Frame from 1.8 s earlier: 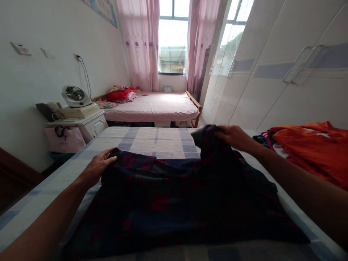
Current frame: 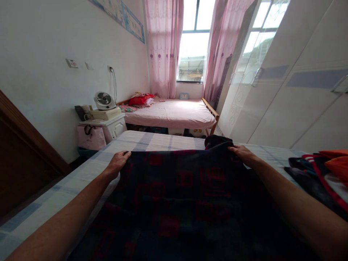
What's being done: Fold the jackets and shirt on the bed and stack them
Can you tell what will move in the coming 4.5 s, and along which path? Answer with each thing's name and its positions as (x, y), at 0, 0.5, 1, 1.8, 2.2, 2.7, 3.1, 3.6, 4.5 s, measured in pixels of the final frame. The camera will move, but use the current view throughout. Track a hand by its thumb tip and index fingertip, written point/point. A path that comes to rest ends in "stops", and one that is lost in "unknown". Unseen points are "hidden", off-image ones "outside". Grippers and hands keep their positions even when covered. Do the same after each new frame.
dark navy and red plaid shirt: (179, 203) (187, 211) (181, 210) (187, 231) (185, 227) (185, 226) (188, 223) (197, 231) (188, 217)
left hand: (136, 152)/(136, 153) (141, 163)/(140, 161) (145, 163)/(144, 161) (111, 205)/(122, 204) (135, 176)/(138, 167) (125, 167)/(124, 167) (145, 207)/(153, 187) (159, 197)/(163, 186) unknown
right hand: (225, 148)/(222, 150) (225, 159)/(227, 163) (218, 155)/(219, 156) (281, 225)/(276, 220) (221, 182)/(210, 168) (223, 168)/(220, 168) (230, 161)/(233, 163) outside (274, 184)/(260, 173)

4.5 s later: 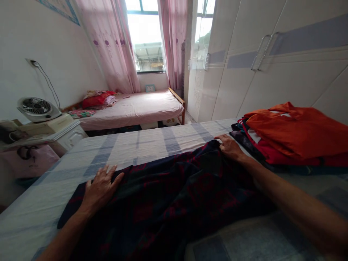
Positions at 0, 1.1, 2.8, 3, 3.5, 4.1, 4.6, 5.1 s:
dark navy and red plaid shirt: (166, 197) (162, 207) (165, 205) (164, 205) (166, 204) (168, 194) (169, 198) (162, 201)
right hand: (221, 146)/(212, 141) (208, 150)/(204, 148) (205, 149)/(203, 152) (205, 144)/(202, 146) (215, 143)/(209, 142) (215, 142)/(211, 142) (214, 142)/(208, 137) (241, 159)/(232, 148)

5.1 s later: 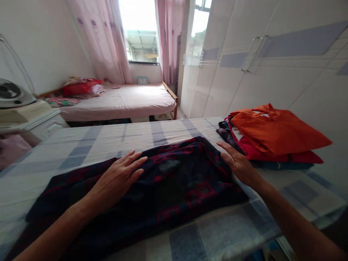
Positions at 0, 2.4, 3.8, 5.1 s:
dark navy and red plaid shirt: (144, 192) (147, 191) (95, 205) (155, 181)
left hand: (144, 170)/(148, 157) (174, 177)/(171, 165) (58, 225)/(65, 213) (141, 231)/(145, 202)
right hand: (222, 153)/(216, 143) (214, 161)/(213, 163) (115, 164)/(124, 165) (190, 155)/(189, 158)

